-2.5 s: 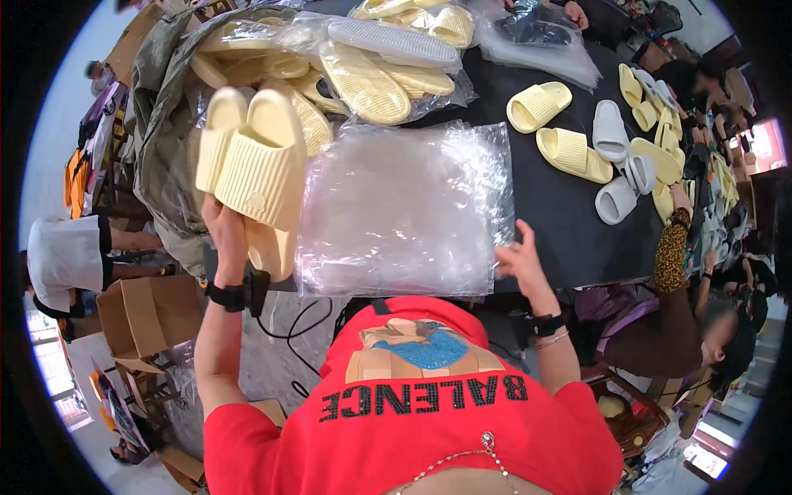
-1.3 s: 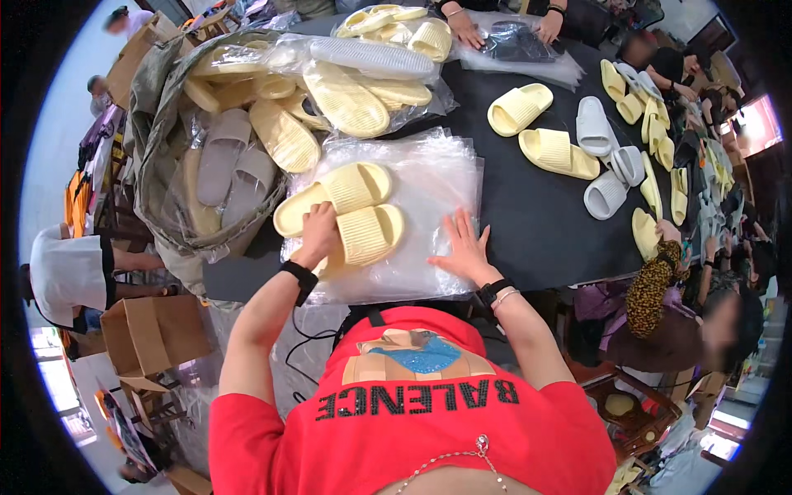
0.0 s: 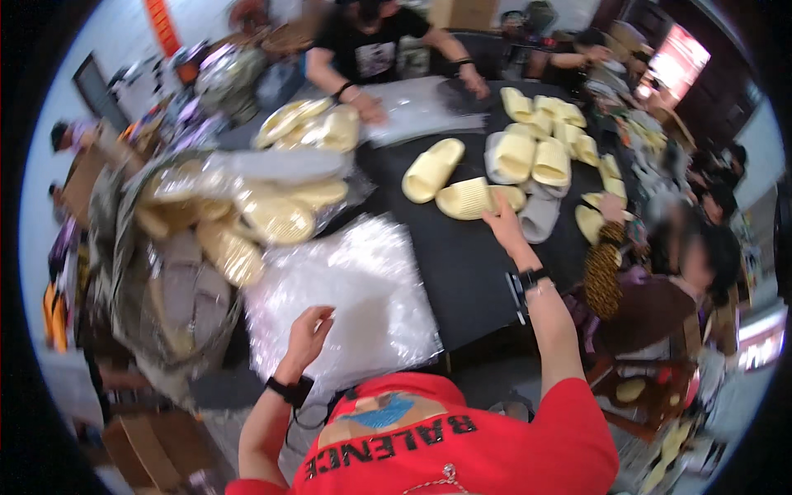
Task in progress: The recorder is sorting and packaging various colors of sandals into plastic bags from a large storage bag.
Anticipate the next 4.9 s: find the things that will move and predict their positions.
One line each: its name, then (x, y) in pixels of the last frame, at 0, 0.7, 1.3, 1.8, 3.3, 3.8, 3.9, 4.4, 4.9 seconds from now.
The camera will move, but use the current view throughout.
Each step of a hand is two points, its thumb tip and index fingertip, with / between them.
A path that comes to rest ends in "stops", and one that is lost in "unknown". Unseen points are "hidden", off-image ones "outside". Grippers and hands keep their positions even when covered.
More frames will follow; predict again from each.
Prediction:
yellow slide sandal: (275, 215) (275, 215) (275, 215) (268, 154) (331, 274) (345, 272) (340, 273) (196, 256) (360, 282)
yellow slide sandal: (316, 194) (316, 194) (316, 194) (283, 174) (329, 325) (346, 314) (341, 315) (227, 298) (364, 324)
clear plastic bag: (295, 208) (295, 208) (295, 208) (273, 162) (347, 298) (355, 297) (354, 298) (346, 302) (347, 304)
left hand: (331, 320)/(331, 309) (282, 341)/(266, 335) (277, 252)/(271, 220) (233, 186)/(220, 164) (322, 320)/(322, 289) (346, 299)/(353, 281) (342, 300)/(348, 287) (217, 286)/(207, 272) (361, 306)/(368, 291)
right hand: (485, 214)/(502, 194) (412, 282)/(425, 263) (385, 334)/(383, 292) (384, 327)/(395, 279) (423, 288)/(433, 272) (427, 285)/(429, 277) (434, 281)/(431, 279) (438, 314)/(434, 318) (425, 329)/(426, 337)

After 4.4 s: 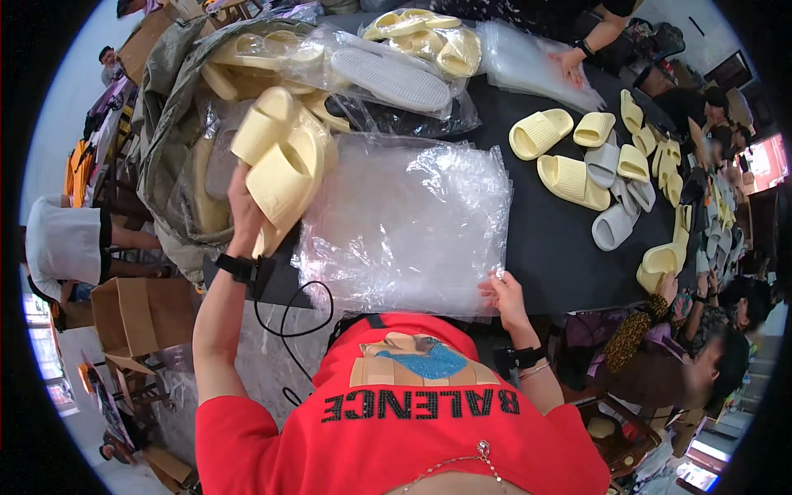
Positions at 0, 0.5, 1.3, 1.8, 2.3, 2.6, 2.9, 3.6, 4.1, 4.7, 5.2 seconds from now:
yellow slide sandal: (262, 130) (435, 212) (389, 208) (368, 191) (333, 201) (354, 197) (413, 211) (565, 199) (554, 204) stops
yellow slide sandal: (287, 186) (423, 258) (387, 257) (372, 241) (344, 246) (371, 248) (420, 271) (605, 206) (597, 220) stops
left hand: (277, 169)/(270, 151) (426, 237)/(440, 225) (377, 238)/(384, 228) (354, 223)/(356, 214) (333, 231)/(332, 220) (362, 231)/(352, 224) (398, 245)/(406, 238) (373, 240)/(379, 224) (306, 241)/(298, 234) (288, 207)/(284, 196) (310, 134)/(303, 98)
right hand: (496, 275)/(489, 277) (475, 284)/(472, 291) (437, 285)/(447, 249) (439, 228)/(439, 205) (452, 211)/(472, 185) (413, 245)/(427, 203) (449, 253)/(455, 218) (576, 234)/(594, 237) (523, 240)/(553, 227) (452, 274)/(469, 237) (435, 286)/(451, 250)

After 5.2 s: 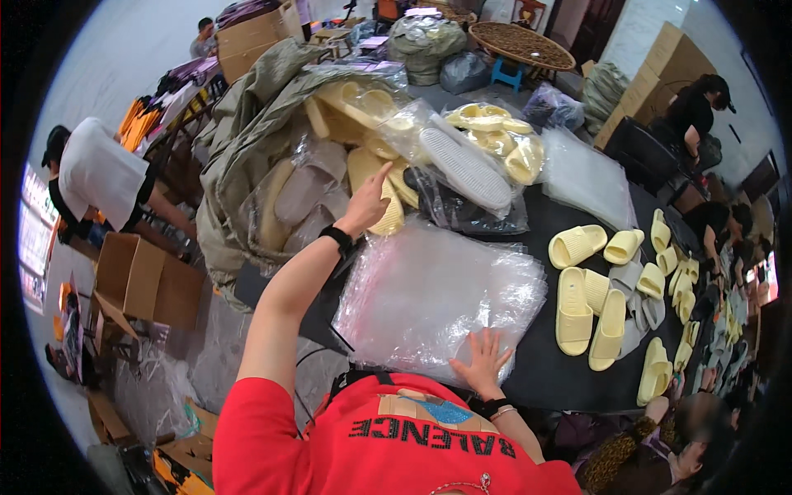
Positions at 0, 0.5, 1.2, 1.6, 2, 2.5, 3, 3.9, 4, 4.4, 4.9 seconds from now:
pair of light grey slide sandals: (464, 167) (471, 158) (424, 305) (424, 305) (418, 307) (445, 302) (453, 308) (365, 232) (346, 199) (487, 262) (429, 262)
clear plastic bag: (452, 156) (462, 151) (429, 299) (429, 299) (422, 303) (435, 303) (436, 305) (444, 307) (445, 306) (439, 311) (439, 311)
left hand: (383, 197)/(386, 163) (441, 139)/(436, 140) (417, 189)/(419, 181) (356, 241)/(354, 250) (355, 260)/(351, 257) (360, 258)/(378, 260) (441, 307)/(460, 298) (347, 227)/(354, 222) (336, 197)/(343, 188) (460, 264)/(473, 247) (422, 268)/(429, 261)
right hand: (451, 363)/(474, 335) (448, 362)/(471, 334) (456, 360)/(475, 335) (469, 353)/(479, 336) (464, 345)/(461, 343) (498, 336)/(498, 331) (482, 348)/(491, 331) (519, 357)/(527, 347) (521, 361)/(531, 349) (472, 359)/(485, 339) (443, 370)/(458, 342)

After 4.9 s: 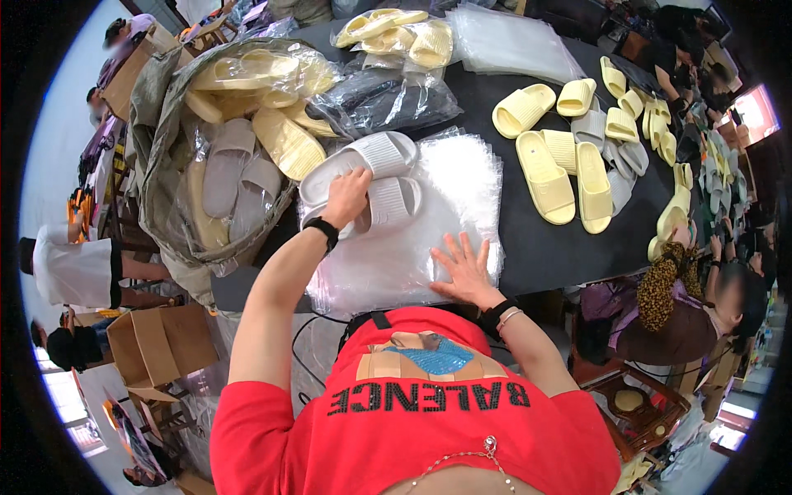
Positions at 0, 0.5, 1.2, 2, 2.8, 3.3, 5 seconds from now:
pair of light grey slide sandals: (368, 183) (356, 217) (504, 169) (635, 144) stops
pair of grey slide sandals: (240, 177) (240, 177) (240, 177) (240, 177) (240, 177) (232, 193) (394, 220)
clear plastic bag: (231, 186) (231, 186) (231, 186) (231, 186) (219, 194) (213, 191) (395, 216)
left hand: (365, 192)/(369, 182) (341, 228)/(348, 218) (379, 200)/(385, 185) (328, 226)/(329, 218) (205, 204)/(197, 202) (186, 125)/(195, 126) (322, 229)/(309, 216)
right hand: (433, 286)/(435, 251) (433, 286)/(437, 248) (538, 197)/(547, 179) (461, 235)/(469, 205) (466, 239)/(474, 208) (465, 236)/(474, 208) (453, 223)/(455, 217)

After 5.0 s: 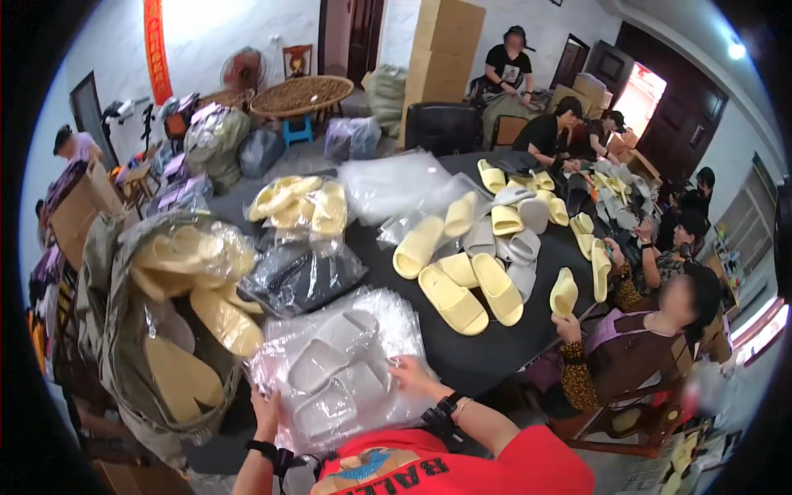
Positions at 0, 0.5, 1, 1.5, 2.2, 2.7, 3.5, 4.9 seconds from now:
yellow slide sandal: (453, 299) (453, 299) (453, 299) (447, 308) (445, 321) (445, 323) (437, 177) (416, 188)
clear plastic bag: (436, 215) (436, 215) (436, 215) (436, 215) (436, 215) (431, 195) (401, 193) (407, 197)
left hand: (277, 392)/(262, 381) (282, 395)/(276, 384) (292, 413)/(288, 406) (292, 372)/(291, 364) (399, 253)/(412, 232) (390, 215)/(391, 215) (370, 210)/(370, 215) (267, 401)/(269, 399)
right hand: (391, 366)/(392, 360) (420, 318)/(423, 310) (432, 259)/(464, 240) (460, 320)/(462, 295) (461, 337)/(460, 303) (463, 334)/(462, 310) (447, 170)/(449, 179) (398, 399)/(387, 369)

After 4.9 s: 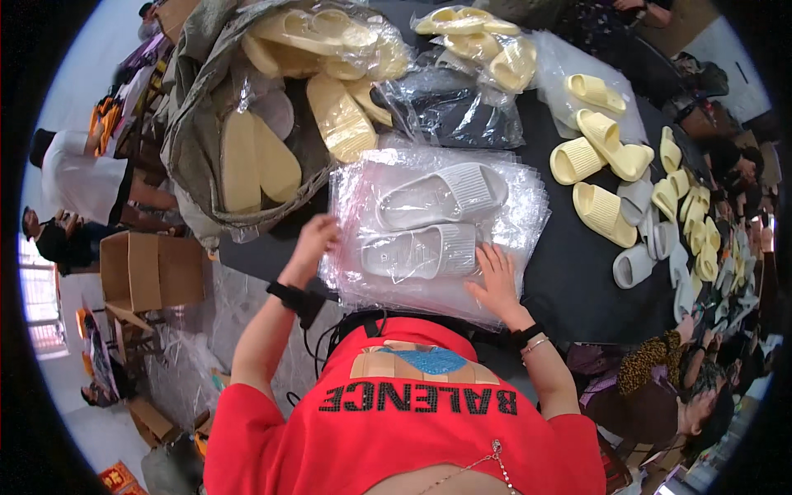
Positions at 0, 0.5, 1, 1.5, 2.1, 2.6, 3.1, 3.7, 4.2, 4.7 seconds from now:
pair of grey slide sandals: (432, 223) (443, 223) (439, 224) (445, 221) (445, 215) (429, 217) (428, 226) (424, 233) (438, 242) (447, 238)
clear plastic bag: (431, 229) (440, 221) (438, 220) (432, 221) (436, 221) (432, 227) (433, 239) (429, 248) (430, 245) (440, 235)
left hand: (336, 222)/(339, 219) (341, 214)/(359, 215) (369, 241)/(379, 219) (391, 235)/(388, 200) (391, 223)/(390, 201) (375, 215)/(369, 197) (373, 210)/(370, 202) (382, 211)/(374, 200) (390, 211)/(383, 196) (376, 233)/(388, 215)
right hand: (468, 286)/(478, 250) (482, 262)/(496, 246) (486, 255)/(505, 246) (506, 260)/(508, 259) (513, 264)/(510, 263) (513, 271)/(525, 260) (527, 275)/(527, 272) (485, 299)/(508, 276) (508, 291)/(516, 276) (520, 303)/(527, 295)

